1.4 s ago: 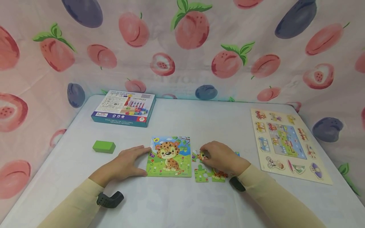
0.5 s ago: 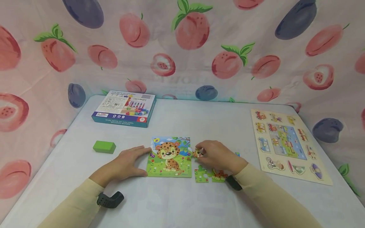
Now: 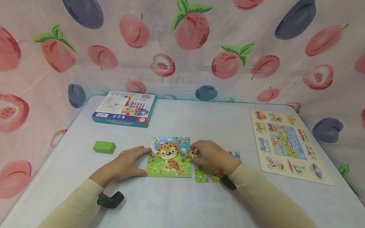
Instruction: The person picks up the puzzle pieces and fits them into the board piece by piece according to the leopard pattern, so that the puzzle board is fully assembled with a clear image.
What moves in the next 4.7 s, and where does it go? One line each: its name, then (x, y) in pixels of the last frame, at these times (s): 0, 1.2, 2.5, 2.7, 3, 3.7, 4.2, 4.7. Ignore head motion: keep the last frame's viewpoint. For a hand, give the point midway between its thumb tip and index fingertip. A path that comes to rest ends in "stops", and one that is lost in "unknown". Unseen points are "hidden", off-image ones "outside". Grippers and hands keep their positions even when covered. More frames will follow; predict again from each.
puzzle piece with flowers and leopard cheek: (188, 154) (166, 154) (159, 153) stops
right hand: (192, 154) (175, 156) (163, 152) stops

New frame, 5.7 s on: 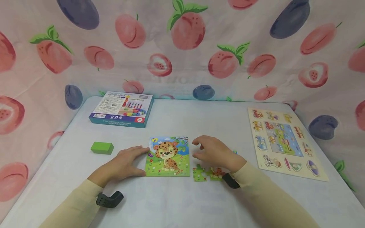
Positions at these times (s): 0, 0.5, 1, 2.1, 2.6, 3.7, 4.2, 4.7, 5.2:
right hand: (194, 150) (205, 151) (210, 152) (213, 154) (213, 155) (209, 154) (211, 153) stops

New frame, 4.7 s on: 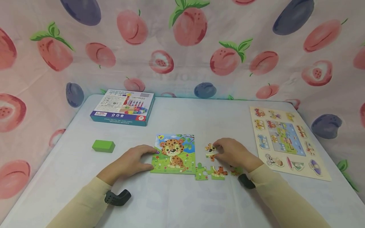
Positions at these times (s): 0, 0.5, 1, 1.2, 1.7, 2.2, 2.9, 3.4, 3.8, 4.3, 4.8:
puzzle piece with leopard nose: (212, 151) (211, 150) (204, 149) (201, 149) (192, 151) (186, 151) (177, 150) (175, 150) stops
right hand: (215, 151) (214, 150) (208, 149) (205, 150) (196, 151) (189, 153) (182, 152) (180, 153) (180, 154) (178, 151) (177, 151)

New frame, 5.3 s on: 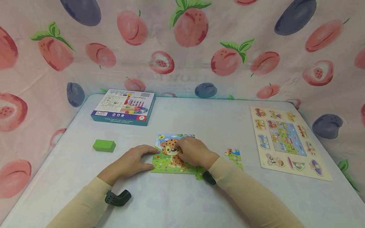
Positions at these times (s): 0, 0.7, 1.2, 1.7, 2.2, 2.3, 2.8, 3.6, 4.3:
right hand: (178, 151) (182, 152) (182, 154) (186, 145) (204, 147) (208, 147) (220, 149) (228, 152) (232, 153)

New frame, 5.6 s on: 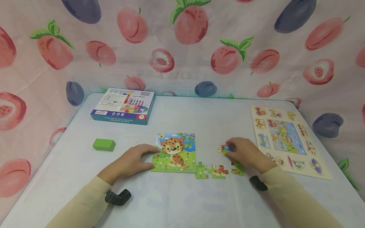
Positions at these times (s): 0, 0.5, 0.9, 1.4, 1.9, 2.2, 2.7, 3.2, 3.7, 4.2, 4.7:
blue and green puzzle edge piece: (226, 149) (223, 149) (224, 149) (221, 148) (211, 149) (206, 149) (198, 149) (192, 150) (189, 150) stops
right hand: (227, 149) (224, 149) (226, 148) (224, 149) (214, 149) (209, 149) (202, 150) (196, 150) (192, 150) stops

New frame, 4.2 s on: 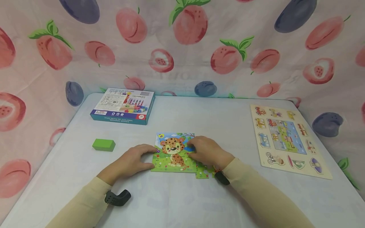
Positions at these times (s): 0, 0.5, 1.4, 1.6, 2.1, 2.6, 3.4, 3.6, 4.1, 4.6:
right hand: (189, 150) (189, 149) (190, 151) (191, 151) (198, 152) (202, 162) (202, 166) unknown

